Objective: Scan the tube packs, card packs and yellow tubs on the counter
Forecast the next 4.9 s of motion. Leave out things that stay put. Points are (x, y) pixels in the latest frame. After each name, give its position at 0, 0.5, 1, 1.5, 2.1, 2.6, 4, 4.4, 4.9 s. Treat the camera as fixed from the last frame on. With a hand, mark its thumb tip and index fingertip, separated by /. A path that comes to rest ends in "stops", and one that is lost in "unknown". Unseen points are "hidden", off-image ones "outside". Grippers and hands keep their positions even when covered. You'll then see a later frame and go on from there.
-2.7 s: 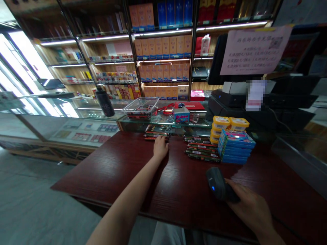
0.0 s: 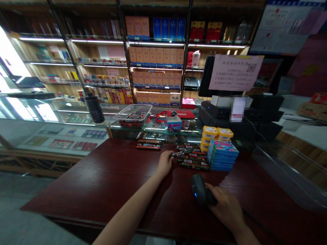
dark gray barcode scanner: (201, 191) (201, 190) (202, 191) (202, 190) (202, 189) (202, 180) (204, 188) stops
dark tube pack: (181, 154) (190, 149) hidden hidden hidden hidden hidden hidden hidden
dark tube pack: (149, 148) (149, 148) (148, 147) (149, 152) (172, 157) (173, 159) (193, 151) hidden hidden
left hand: (172, 159)/(175, 154) (185, 153)/(188, 149) (157, 148)/(159, 146) (144, 153)/(144, 152) (166, 163)/(167, 161) (169, 165)/(169, 163) (191, 157)/(191, 152) (195, 168)/(187, 151) (172, 153)/(169, 146)
right hand: (213, 199)/(205, 185) (210, 197)/(206, 185) (211, 199)/(207, 186) (211, 198)/(207, 186) (210, 198)/(206, 187) (201, 191)/(202, 182) (213, 195)/(210, 184) stops

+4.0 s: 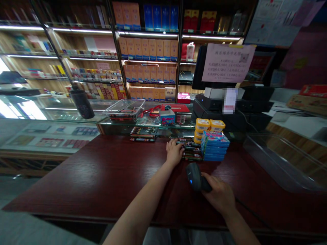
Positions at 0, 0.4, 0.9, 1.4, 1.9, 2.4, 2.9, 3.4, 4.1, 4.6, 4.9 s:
dark gray barcode scanner: (196, 178) (196, 178) (196, 180) (196, 180) (196, 180) (195, 176) (191, 171) (194, 173) (193, 177) stops
dark tube pack: (142, 140) (142, 140) (142, 140) (143, 141) (149, 137) (164, 152) (165, 153) (163, 152) (178, 137) hidden hidden
left hand: (183, 150)/(184, 145) (188, 160)/(180, 144) (165, 146)/(162, 140) (138, 139)/(141, 134) (146, 143)/(145, 141) (160, 159)/(161, 156) (160, 159)/(161, 157) (159, 160)/(161, 154) (174, 139)/(177, 137) (172, 139)/(173, 134) (151, 141)/(153, 136)
right hand: (204, 185)/(201, 175) (204, 185)/(201, 175) (205, 185)/(201, 176) (205, 186)/(201, 176) (206, 185)/(201, 175) (199, 185)/(197, 176) (189, 182)/(190, 174) (199, 182)/(197, 173) (201, 183)/(197, 174) stops

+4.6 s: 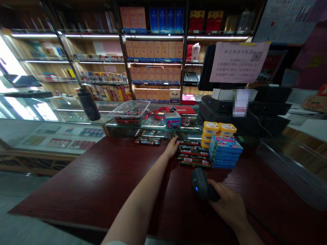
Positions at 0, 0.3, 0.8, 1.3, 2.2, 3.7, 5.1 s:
dark tube pack: (147, 142) (147, 143) (147, 148) (164, 152) (167, 157) (184, 142) hidden
left hand: (177, 142)/(179, 136) (156, 144)/(158, 138) (142, 148)/(143, 148) (159, 159)/(160, 154) (162, 163)/(164, 156) (179, 143)/(179, 137) (151, 146)/(150, 146)
right hand: (212, 192)/(207, 182) (212, 193)/(207, 182) (212, 193)/(207, 182) (211, 194)/(206, 180) (191, 198)/(191, 185) (209, 190)/(205, 180) (208, 190)/(205, 181)

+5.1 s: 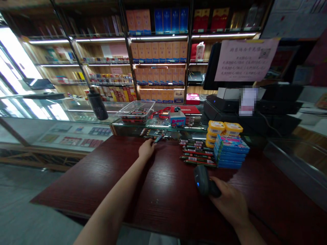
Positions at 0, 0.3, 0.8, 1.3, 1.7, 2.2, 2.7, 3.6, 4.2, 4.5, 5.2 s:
dark gray barcode scanner: (204, 181) (204, 184) (197, 183) (196, 191) (201, 182) (202, 180) (204, 178) (203, 180) stops
dark tube pack: (157, 140) (163, 151) (163, 157) (166, 157) (166, 154) (183, 148) (195, 144) hidden hidden hidden hidden
dark tube pack: hidden hidden hidden hidden hidden hidden hidden (157, 139) (155, 141) (155, 139) (168, 152)
left hand: (156, 144)/(155, 144) (164, 148)/(165, 154) (163, 152)/(166, 158) (166, 153)/(168, 160) (168, 157)/(167, 159) (180, 153)/(182, 148) (194, 150)/(195, 142) (162, 142)/(163, 138) (152, 141)/(153, 138) (153, 143)/(153, 141) (166, 155)/(168, 156)
right hand: (212, 188)/(209, 180) (213, 191)/(209, 181) (196, 198)/(194, 184) (194, 206)/(190, 188) (208, 194)/(203, 180) (212, 188)/(207, 177) (213, 186)/(210, 177) (212, 187)/(208, 177) (212, 186)/(208, 177) (212, 186)/(208, 177) (209, 191)/(206, 180)

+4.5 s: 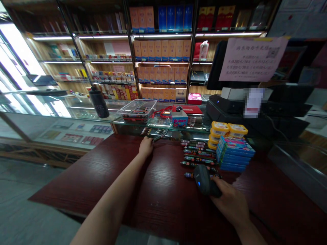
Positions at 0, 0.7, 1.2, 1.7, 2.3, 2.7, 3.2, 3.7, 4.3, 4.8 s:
dark gray barcode scanner: (205, 181) (206, 184) (203, 192) (202, 195) (207, 196) (210, 189) (212, 185) (215, 186) (211, 189) (205, 186)
dark tube pack: (156, 139) (169, 152) (171, 154) (170, 155) (195, 156) hidden hidden hidden hidden hidden
dark tube pack: (194, 176) (194, 176) (194, 176) (194, 176) (194, 176) (199, 175) (198, 173) (199, 177) (181, 149) (176, 151)
left hand: (153, 143)/(154, 141) (167, 155)/(169, 157) (168, 155)/(170, 156) (169, 156)/(172, 157) (189, 160)/(193, 155) (195, 169)/(193, 156) (192, 175)/(190, 154) (194, 178)/(194, 173) (173, 155)/(176, 158) (168, 152)/(174, 160)
right hand: (214, 189)/(210, 179) (211, 195)/(208, 183) (203, 210)/(201, 190) (209, 209)/(203, 193) (216, 202)/(211, 189) (220, 198)/(216, 185) (221, 195)/(218, 183) (222, 195)/(221, 183) (221, 199)/(216, 186) (204, 201)/(204, 186)

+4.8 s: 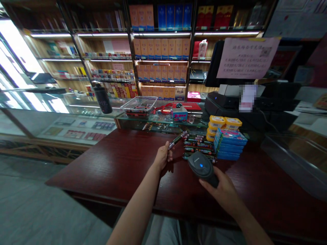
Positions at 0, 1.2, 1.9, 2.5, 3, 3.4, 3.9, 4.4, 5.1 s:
dark gray barcode scanner: (202, 168) (210, 168) (208, 176) (210, 175) (210, 175) (211, 170) (212, 181) (213, 184) (213, 177)
dark tube pack: (177, 140) (167, 139) (159, 135) (157, 132) stops
dark tube pack with red stripe: (197, 158) (197, 158) (197, 158) (197, 158) (197, 159) (197, 163) (197, 153) (197, 152) (173, 143)
left hand: (169, 141)/(174, 149) (162, 142)/(161, 142) (160, 137)/(161, 137) (163, 137)/(163, 131) (188, 162)/(191, 158) (188, 165)/(190, 163) (183, 158)/(186, 155) (184, 158)/(186, 154) (163, 148)/(166, 144)
right hand: (202, 180)/(202, 169) (220, 178)/(215, 168) (217, 182)/(214, 172) (219, 181)/(214, 170) (221, 183)/(215, 171) (218, 180)/(217, 171) (208, 192)/(208, 179) (208, 194)/(206, 184) (224, 184)/(218, 174)

